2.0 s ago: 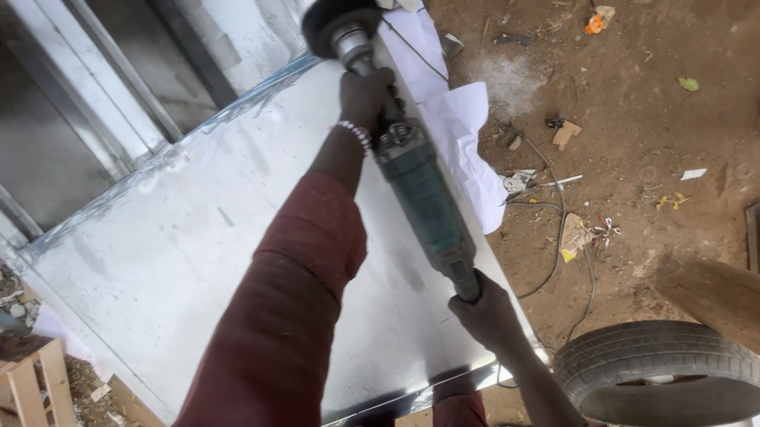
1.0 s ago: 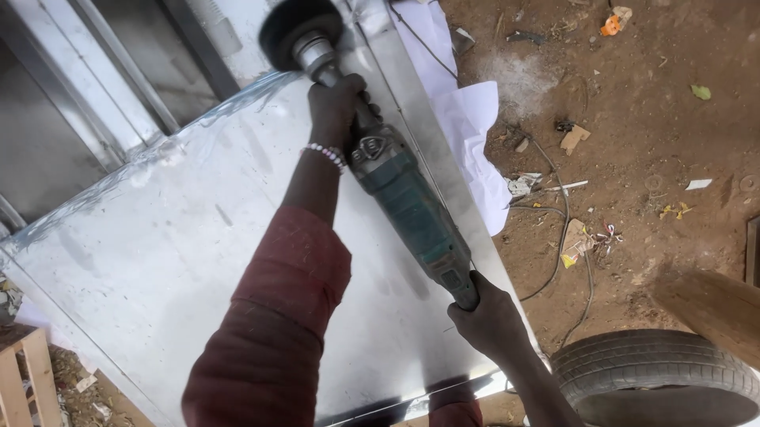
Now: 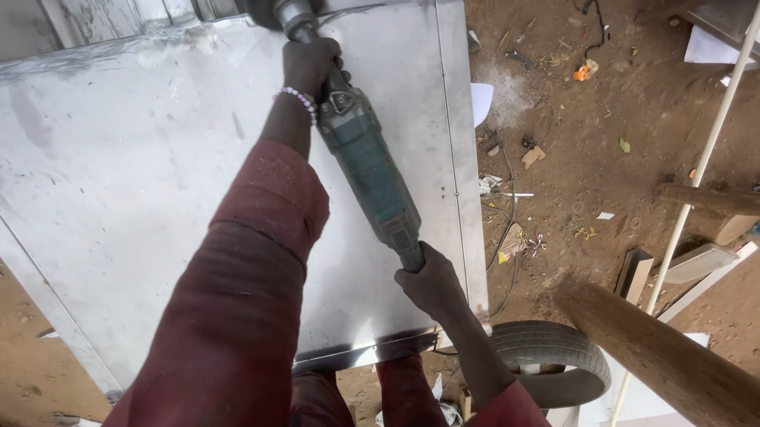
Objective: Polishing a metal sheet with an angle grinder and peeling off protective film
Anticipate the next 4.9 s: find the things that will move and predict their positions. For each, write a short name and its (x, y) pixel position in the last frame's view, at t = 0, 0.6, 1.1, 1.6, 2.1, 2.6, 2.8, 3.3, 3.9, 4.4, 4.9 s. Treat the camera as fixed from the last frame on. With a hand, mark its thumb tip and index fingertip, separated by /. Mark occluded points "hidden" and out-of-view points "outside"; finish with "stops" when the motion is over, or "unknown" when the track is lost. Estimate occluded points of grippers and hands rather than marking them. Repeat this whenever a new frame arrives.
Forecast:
teal grinder with black polishing wheel: (356, 142) (387, 149) (298, 167) (322, 132) (423, 130) (442, 131) (467, 122) (396, 141) (335, 148) (277, 163) (199, 176)
left hand: (343, 52)/(333, 53) (384, 50)/(374, 52) (275, 73)/(263, 73) (324, 36)/(312, 39) (414, 28)/(404, 29) (444, 27)/(442, 31) (470, 20)/(464, 22) (401, 35)/(387, 34) (324, 48)/(318, 50) (263, 59)/(255, 59) (191, 72)/(180, 73)
right hand: (406, 276)/(410, 271) (416, 277)/(420, 271) (357, 288)/(359, 278) (376, 282)/(382, 278) (433, 281)/(441, 280) (443, 269)/(450, 269) (454, 264)/(460, 264) (419, 274)/(423, 270) (367, 285)/(375, 281) (306, 296)/(315, 293) (254, 302)/(261, 297)

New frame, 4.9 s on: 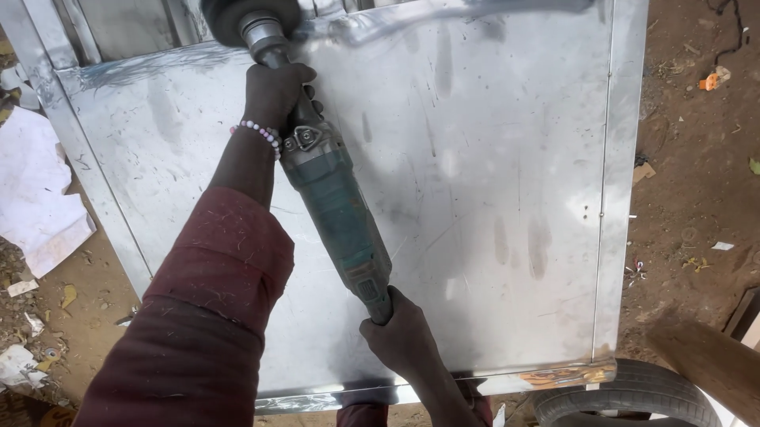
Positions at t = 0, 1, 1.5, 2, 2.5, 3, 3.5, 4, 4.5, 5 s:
teal grinder with black polishing wheel: (323, 184) (328, 184) (424, 194) (400, 191) (320, 194) (457, 184) (596, 157) (379, 188) (183, 198) (183, 194)
left hand: (321, 73)/(306, 74) (316, 69)/(304, 73) (411, 77)/(403, 76) (391, 72)/(379, 75) (308, 79)/(296, 87) (466, 61)/(455, 64) (632, 45)/(623, 54) (371, 73)/(362, 79) (152, 96)/(146, 103) (148, 93)/(141, 94)
right hand: (376, 326)/(380, 320) (384, 313)/(387, 305) (435, 325)/(444, 324) (424, 323)/(421, 306) (378, 316)/(381, 303) (455, 319)/(461, 316) (537, 300)/(546, 300) (409, 320)/(414, 314) (254, 324)/(259, 314) (236, 334)/(241, 327)

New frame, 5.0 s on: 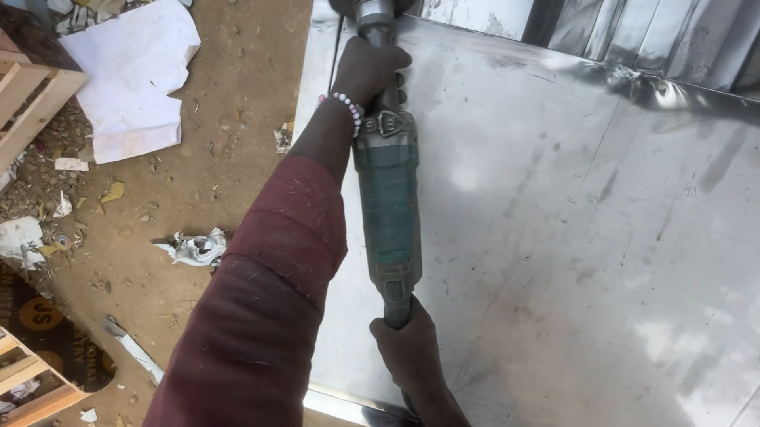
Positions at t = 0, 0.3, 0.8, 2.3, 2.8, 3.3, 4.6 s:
teal grinder with black polishing wheel: (387, 168) (354, 152) (436, 171) (530, 224) (577, 245) (657, 255) (395, 174)
left hand: (398, 59)/(381, 55) (368, 49)/(348, 42) (456, 65)/(443, 60) (592, 114)/(568, 113) (650, 142)/(622, 139) (726, 155)/(695, 149) (417, 61)/(399, 65)
right hand: (377, 330)/(385, 324) (371, 313)/(378, 306) (406, 345)/(417, 342) (495, 378)/(490, 364) (539, 400)/(535, 384) (571, 403)/(582, 404) (414, 339)/(415, 323)

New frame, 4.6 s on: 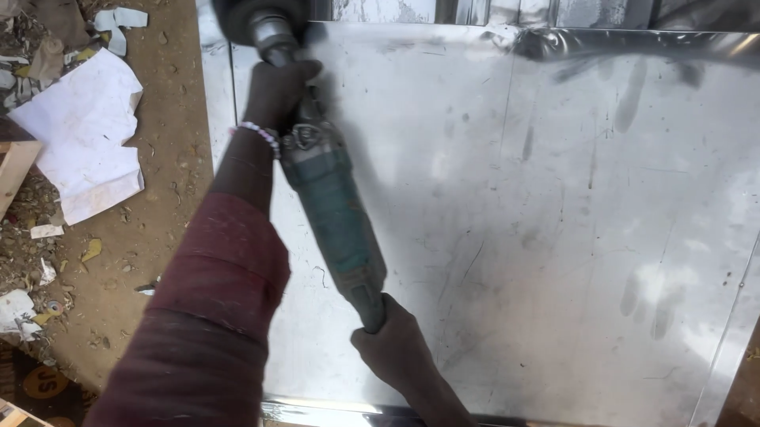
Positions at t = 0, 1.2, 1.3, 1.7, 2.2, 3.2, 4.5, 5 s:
teal grinder with black polishing wheel: (319, 179) (463, 203) (449, 200) (632, 216) (653, 226) (304, 180) (493, 204) (456, 197)
left hand: (321, 66)/(307, 73) (504, 82)/(485, 87) (485, 84)/(466, 86) (688, 103)/(664, 100) (720, 118)/(696, 119) (305, 68)/(288, 67) (523, 86)/(508, 93) (481, 81)/(465, 89)
right hand: (366, 336)/(369, 319) (468, 353)/(468, 340) (469, 354)/(468, 344) (567, 365)/(572, 363) (579, 366)/(587, 366) (359, 327)/(360, 319) (478, 359)/(484, 358) (463, 372)/(464, 361)

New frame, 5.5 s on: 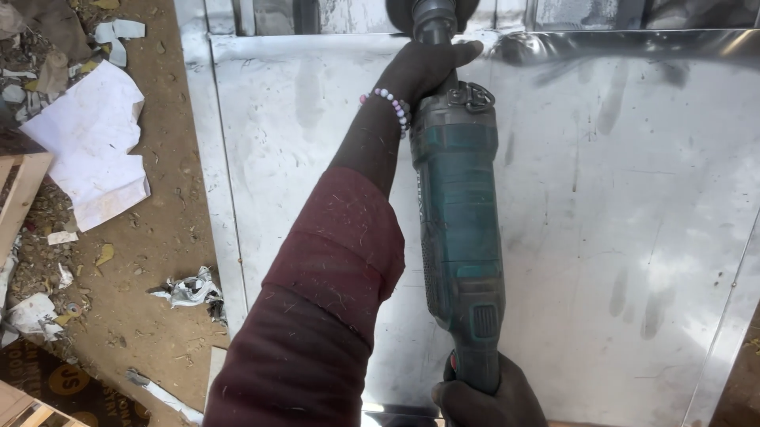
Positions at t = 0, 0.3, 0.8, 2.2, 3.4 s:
teal grinder with black polishing wheel: (457, 176) (346, 151) (338, 178) (625, 211) (485, 204)
left hand: (471, 48)/(446, 64) (357, 40)/(341, 52) (342, 66)/(319, 77) (689, 83)/(634, 92) (495, 93)/(467, 101)
right hand: (412, 385)/(429, 384) (355, 370)/(371, 364) (369, 390)/(376, 381) (580, 395)/(591, 388) (509, 380)/(517, 370)

